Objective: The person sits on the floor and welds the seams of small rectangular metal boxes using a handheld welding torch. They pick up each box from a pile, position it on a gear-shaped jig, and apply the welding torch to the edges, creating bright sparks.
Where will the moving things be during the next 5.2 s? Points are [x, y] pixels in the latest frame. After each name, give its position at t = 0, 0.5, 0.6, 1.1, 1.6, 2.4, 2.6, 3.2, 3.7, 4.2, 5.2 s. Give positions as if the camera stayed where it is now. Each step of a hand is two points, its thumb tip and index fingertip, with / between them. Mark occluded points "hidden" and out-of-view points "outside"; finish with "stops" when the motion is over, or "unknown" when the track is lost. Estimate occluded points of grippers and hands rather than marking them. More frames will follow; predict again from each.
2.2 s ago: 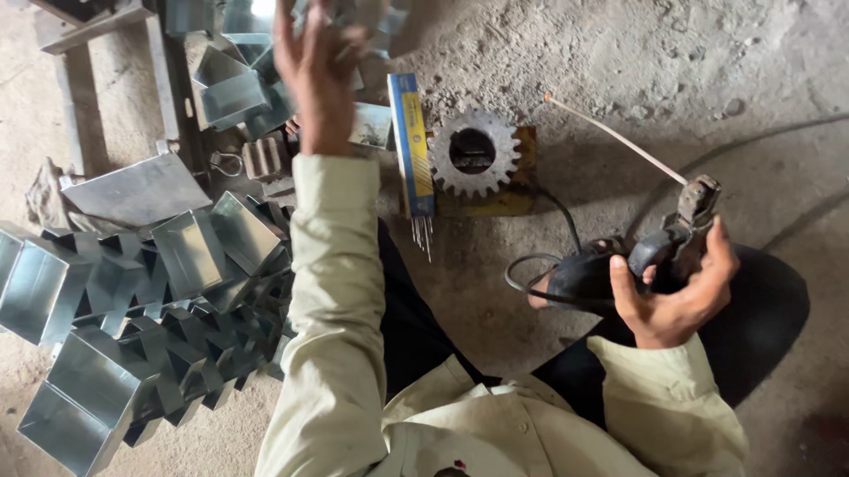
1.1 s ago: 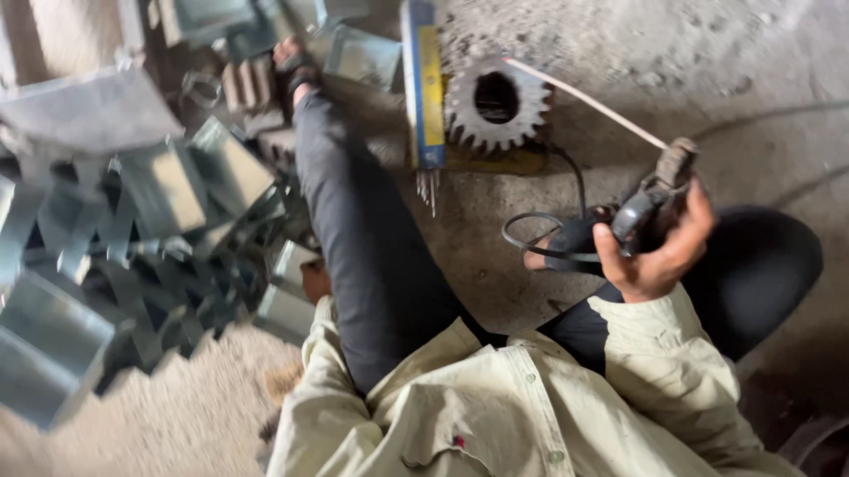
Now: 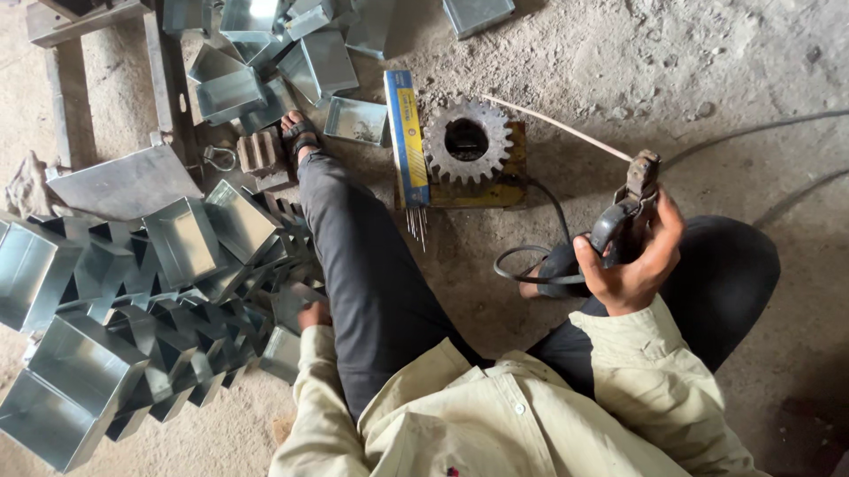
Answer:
welding electrode holder with rod: [627, 209] [646, 204] [650, 205] [627, 190] [612, 185] [608, 185] [612, 186] [623, 185] [619, 184] [618, 187] [608, 189]
small rectangular metal box: [296, 305] [195, 179] [211, 89] [468, 116] [467, 116] [465, 117] [465, 117] [465, 117] [473, 113] [459, 98] [461, 104]
left hand: [328, 297]/[330, 297] [227, 244]/[164, 216] [271, 137]/[157, 122] [460, 135]/[470, 88] [445, 93]/[436, 53] [418, 68]/[408, 44] [417, 68]/[408, 48] [400, 63]/[389, 51] [475, 127]/[468, 96] [451, 92]/[450, 93] [454, 98]/[455, 105]
right hand: [581, 241]/[656, 192] [593, 238]/[674, 192] [597, 233]/[679, 192] [581, 219]/[653, 179] [566, 219]/[640, 172] [565, 216]/[639, 170] [569, 217]/[642, 171] [574, 211]/[659, 173] [571, 214]/[651, 174] [569, 218]/[650, 176] [567, 217]/[638, 174]

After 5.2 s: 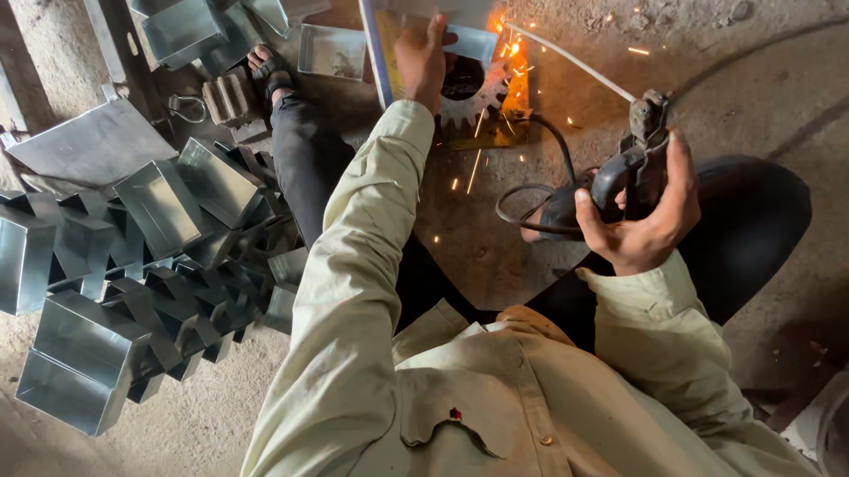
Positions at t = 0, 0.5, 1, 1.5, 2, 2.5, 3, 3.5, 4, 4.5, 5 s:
welding electrode holder with rod: [637, 155] [636, 152] [649, 149] [663, 161] [660, 156] [639, 164] [621, 168] [632, 165] [635, 160] [643, 158] [657, 156]
small rectangular metal box: [448, 27] [449, 27] [447, 22] [434, 47] [456, 42] [461, 46] [455, 53] [455, 53] [455, 53] [459, 50] [462, 47]
left hand: [439, 19]/[441, 26] [441, 14]/[447, 25] [439, 16]/[442, 24] [462, 58]/[451, 46] [452, 29]/[454, 25] [445, 27]/outside [412, 4]/outside outside outside outside [470, 67]/[450, 34]
right hand: [583, 190]/[677, 137] [583, 188]/[677, 131] [590, 192]/[688, 134] [595, 195]/[702, 144] [596, 194]/[703, 142] [579, 193]/[681, 140] [567, 199]/[664, 146] [577, 196]/[677, 145] [578, 196]/[679, 139] [578, 194]/[681, 143] [588, 190]/[695, 144]

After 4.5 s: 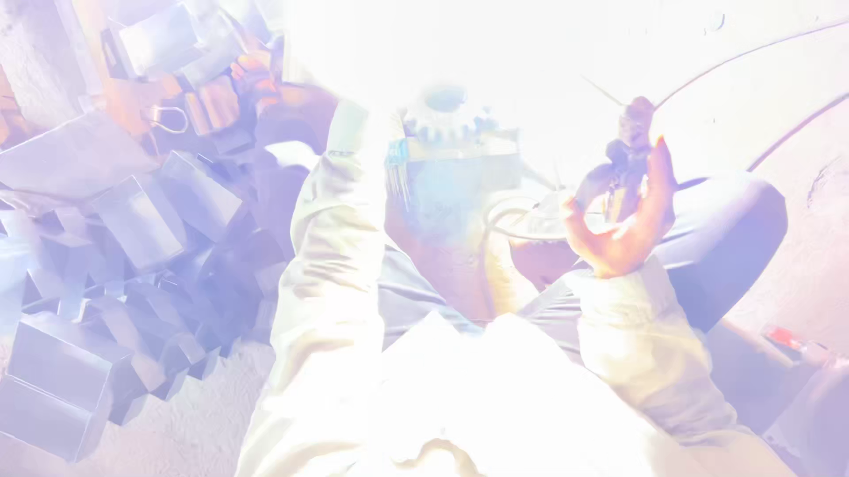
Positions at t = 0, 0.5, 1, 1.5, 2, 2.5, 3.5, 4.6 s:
welding electrode holder with rod: [626, 162] [640, 160] [620, 167] [612, 171] [616, 168] [613, 163] [653, 168] [624, 173]
small rectangular metal box: [446, 57] [449, 54] [434, 34] [435, 34] [438, 35] [440, 33] [438, 40] outside
small rectangular metal box: [263, 325] [263, 325] [263, 325] [263, 325] [263, 325] [263, 325] [263, 325] [276, 347]
left hand: outside [458, 74]/[437, 42] [429, 29]/[429, 35] [430, 29]/[434, 34] [432, 27]/[439, 41] [435, 34]/[441, 47] [422, 27]/[429, 38] [301, 314]/[294, 320]
right hand: [564, 197]/[662, 147] [575, 194]/[675, 148] [567, 201]/[661, 145] [563, 204]/[651, 150] [566, 203]/[655, 149] [566, 200]/[653, 141] [585, 200]/[693, 156] [596, 197]/[657, 157]

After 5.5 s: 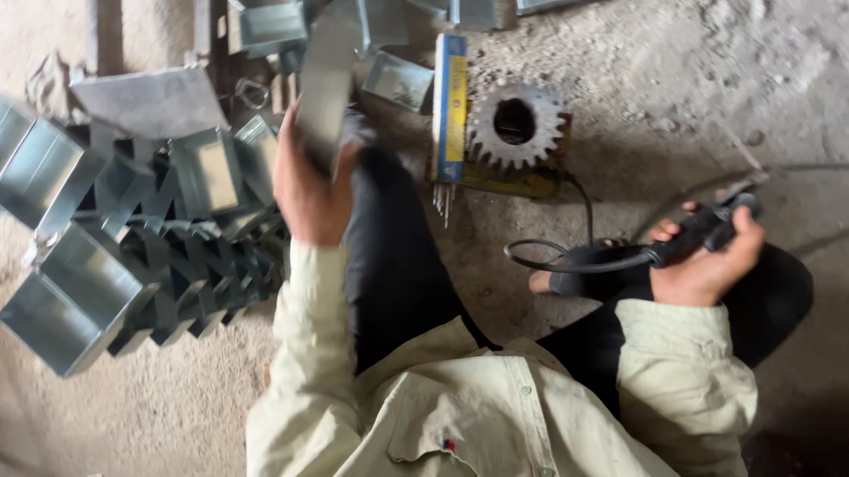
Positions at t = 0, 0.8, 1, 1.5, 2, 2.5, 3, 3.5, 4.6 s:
welding electrode holder with rod: [706, 228] [686, 187] [682, 189] [674, 190] [680, 188] [680, 188] [699, 190] [699, 191] [676, 186]
small rectangular metal box: [326, 82] [538, 86] [538, 91] [538, 91] [538, 91] [538, 91] [538, 91] [539, 60] [542, 67]
left hand: [347, 154]/[296, 120] [524, 110]/[543, 57] [532, 89]/[542, 34] [483, 11]/outside [489, 19]/[493, 4] [480, 35]/[478, 17] [532, 67]/[521, 29] [533, 61]/[524, 64] [526, 71]/[525, 77]
right hand: [751, 216]/[720, 196] [631, 212]/[725, 173] [631, 211]/[722, 172] [628, 212]/[712, 177] [632, 209]/[719, 173] [631, 209]/[721, 172] [643, 210]/[736, 185] [640, 212]/[734, 185] [628, 205]/[712, 175]

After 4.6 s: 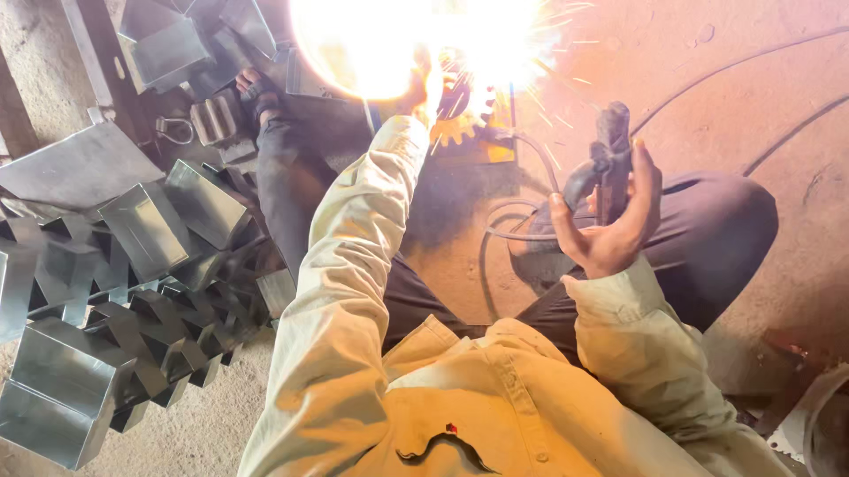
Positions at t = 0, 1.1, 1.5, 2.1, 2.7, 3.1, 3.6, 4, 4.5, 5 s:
welding electrode holder with rod: [605, 164] [602, 159] [656, 159] [572, 184] [584, 170] [591, 165] [619, 169] [641, 169] [625, 176] [610, 188]
small rectangular metal box: [444, 37] [442, 40] [440, 40] [440, 35] [444, 39] [445, 37] [438, 64] [443, 60] [450, 86] [456, 89]
left hand: [434, 40]/[436, 45] [436, 39]/[441, 48] [436, 39]/[440, 50] [436, 41]/[443, 52] [439, 43]/[453, 55] [441, 39]/[453, 50] [431, 47]/[437, 47] [447, 86]/[459, 71] [454, 67]/[461, 63] [452, 67]/[457, 71]
right hand: [559, 195]/[642, 143] [554, 195]/[637, 142] [649, 158]/[679, 137] [543, 203]/[599, 161] [550, 197]/[615, 149] [552, 195]/[624, 142] [566, 202]/[650, 155] [581, 196]/[684, 160] [574, 206]/[669, 165] [568, 216]/[644, 168]

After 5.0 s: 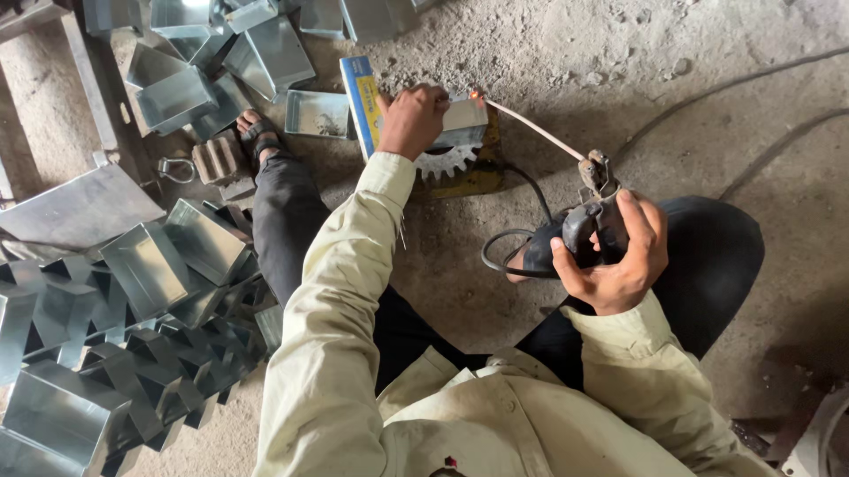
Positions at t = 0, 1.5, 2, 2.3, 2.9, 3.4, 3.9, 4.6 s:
welding electrode holder with rod: [594, 212] [585, 203] [591, 197] [608, 195] [598, 201] [582, 205] [586, 206] [579, 199]
small rectangular metal box: [446, 121] [434, 122] [434, 122] [434, 122] [420, 84] [432, 78] stops
left hand: [442, 99]/[447, 102] [386, 57]/[387, 39] [379, 55]/[377, 38] [424, 76]/[405, 53] [411, 75]/[412, 77] [421, 75]/[422, 77] stops
right hand: [557, 240]/[625, 193] [549, 233]/[614, 187] [556, 230]/[617, 187] [563, 229]/[640, 185] [557, 233]/[629, 190] [546, 235]/[609, 188] [548, 237]/[612, 194] [546, 233]/[604, 189]

